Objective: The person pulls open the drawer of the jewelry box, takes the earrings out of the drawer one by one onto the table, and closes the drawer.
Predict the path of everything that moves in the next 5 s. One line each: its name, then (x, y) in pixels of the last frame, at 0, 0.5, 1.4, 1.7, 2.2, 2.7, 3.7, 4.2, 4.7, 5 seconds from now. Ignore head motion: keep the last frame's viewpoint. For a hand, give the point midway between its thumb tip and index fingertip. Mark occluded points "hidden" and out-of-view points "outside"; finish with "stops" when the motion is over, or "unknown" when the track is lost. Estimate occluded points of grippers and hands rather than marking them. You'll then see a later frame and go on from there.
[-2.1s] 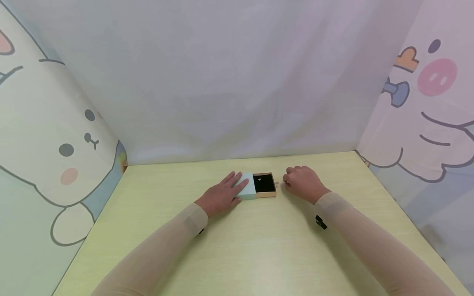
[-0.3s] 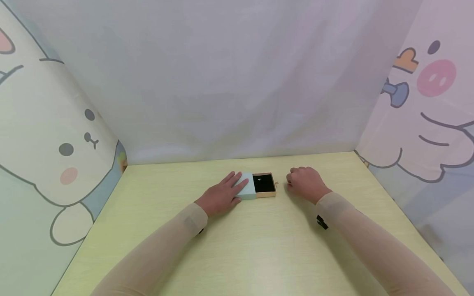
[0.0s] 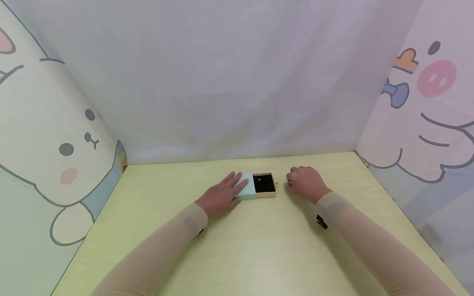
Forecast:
right hand: (295, 186) (294, 185) (292, 183) (291, 183) (289, 182) (288, 182) (283, 184) (282, 182) stops

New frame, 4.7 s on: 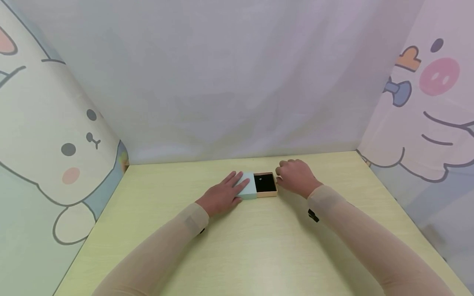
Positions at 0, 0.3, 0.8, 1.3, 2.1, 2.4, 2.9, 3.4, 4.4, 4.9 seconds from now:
right hand: (283, 180) (282, 179) (281, 178) (278, 179) (273, 180) (271, 180) (268, 180) (265, 180) stops

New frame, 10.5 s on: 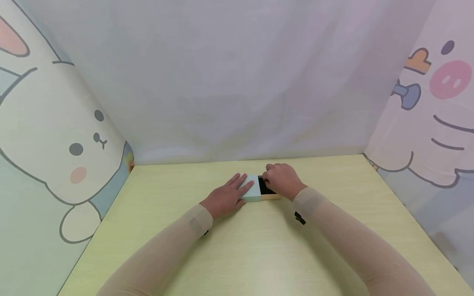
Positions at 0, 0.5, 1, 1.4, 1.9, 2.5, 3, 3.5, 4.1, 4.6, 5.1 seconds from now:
small silver earring: (266, 181) (266, 180) (268, 179) (268, 178) (269, 177) (272, 176) (274, 175) (278, 174) (285, 173) (286, 174) (287, 175)
right hand: (268, 182) (268, 182) (270, 181) (270, 180) (272, 179) (274, 178) (277, 177) (280, 174) (288, 174) stops

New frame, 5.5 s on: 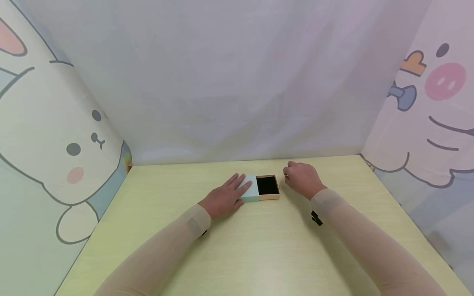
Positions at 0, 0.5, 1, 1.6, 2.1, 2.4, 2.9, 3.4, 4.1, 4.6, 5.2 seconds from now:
right hand: (291, 178) (292, 179) (294, 180) (295, 181) (295, 181) (296, 182) (294, 182) (288, 186) (284, 191) stops

